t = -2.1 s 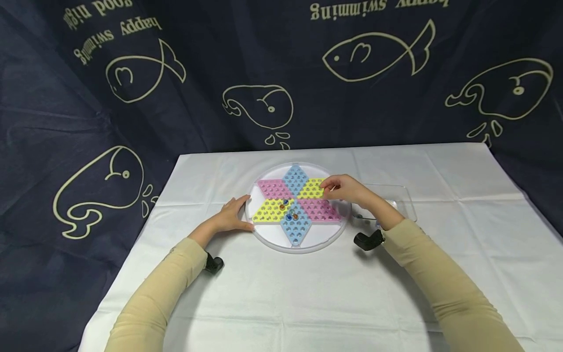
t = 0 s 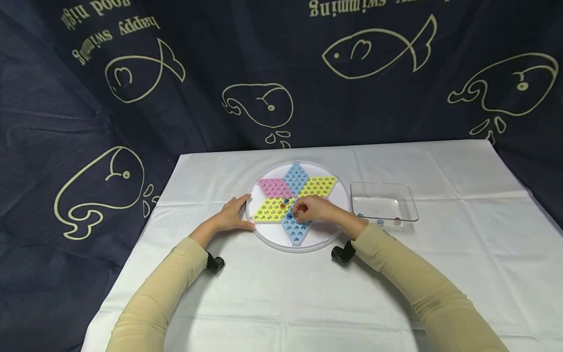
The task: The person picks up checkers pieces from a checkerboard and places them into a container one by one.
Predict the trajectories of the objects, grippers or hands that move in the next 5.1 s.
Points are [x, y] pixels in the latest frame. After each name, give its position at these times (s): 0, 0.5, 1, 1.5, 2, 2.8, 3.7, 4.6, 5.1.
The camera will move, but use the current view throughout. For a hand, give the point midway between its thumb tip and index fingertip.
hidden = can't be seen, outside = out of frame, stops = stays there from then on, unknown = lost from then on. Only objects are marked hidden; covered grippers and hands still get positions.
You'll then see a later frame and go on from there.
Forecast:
red glass marble: [296, 216] [296, 215] [296, 216] [298, 213] [301, 210] [314, 195] [343, 181] [374, 178] [384, 180]
right hand: [301, 219] [301, 219] [303, 221] [304, 219] [305, 213] [317, 198] [347, 183] [376, 179] [387, 181]

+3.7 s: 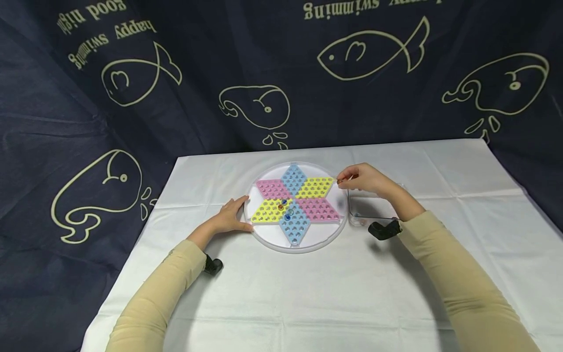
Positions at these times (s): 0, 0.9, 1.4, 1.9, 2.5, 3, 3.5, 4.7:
red glass marble: [340, 181] [369, 178] [379, 180] [366, 216] stops
right hand: [344, 183] [372, 179] [383, 180] [386, 182] [361, 179] [329, 184] [306, 194] [295, 213]

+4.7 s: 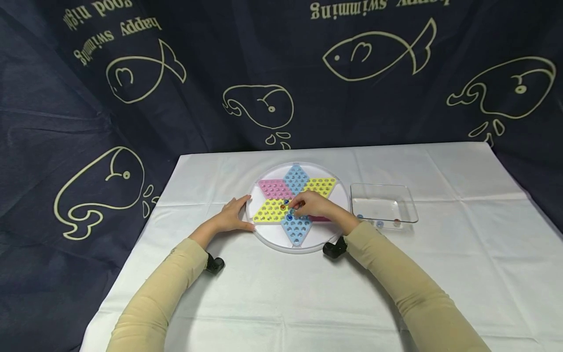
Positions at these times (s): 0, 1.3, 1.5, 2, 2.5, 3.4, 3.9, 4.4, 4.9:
teal glass marble: [292, 211] [293, 207] [295, 204] [302, 195] [315, 186] [339, 178] [355, 178] [370, 180] [379, 185]
right hand: [297, 213] [298, 209] [300, 207] [307, 196] [318, 188] [343, 180] [360, 180] [374, 182] [383, 187]

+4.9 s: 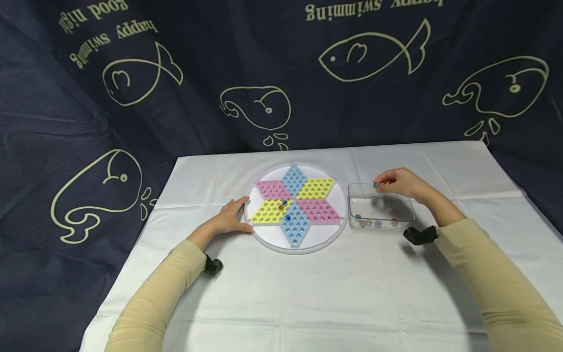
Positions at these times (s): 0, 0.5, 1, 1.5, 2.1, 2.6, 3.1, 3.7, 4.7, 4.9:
teal glass marble: [376, 185] [380, 186] [355, 213] stops
right hand: [380, 186] [384, 188] [382, 184] [353, 183] [314, 193] [299, 208] [292, 217] [292, 221] [293, 218] [293, 215]

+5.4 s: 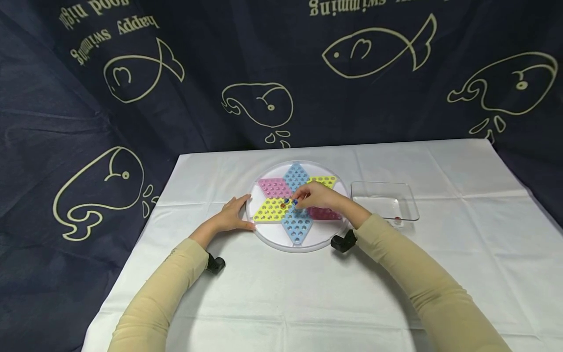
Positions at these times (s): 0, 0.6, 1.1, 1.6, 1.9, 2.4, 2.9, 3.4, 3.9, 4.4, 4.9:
blue glass marble: [296, 201] [307, 191] [323, 182] [339, 176] [348, 173] [361, 171] [370, 170] [373, 175] [385, 214] stops
right hand: [300, 205] [311, 192] [327, 184] [343, 177] [352, 175] [364, 174] [373, 172] [375, 175] [371, 171] [350, 171] [326, 176]

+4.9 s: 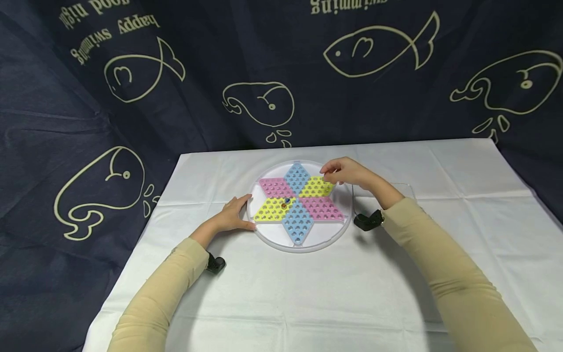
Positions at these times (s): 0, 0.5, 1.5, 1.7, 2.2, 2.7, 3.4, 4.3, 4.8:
blue glass marble: [288, 200] [288, 200] [287, 201] [287, 201] [288, 201] [289, 199] [293, 193] [309, 181] [322, 177]
right hand: [327, 176] [307, 186] [292, 202] [291, 203] [292, 204] [293, 202] [297, 198] [314, 182] [326, 179]

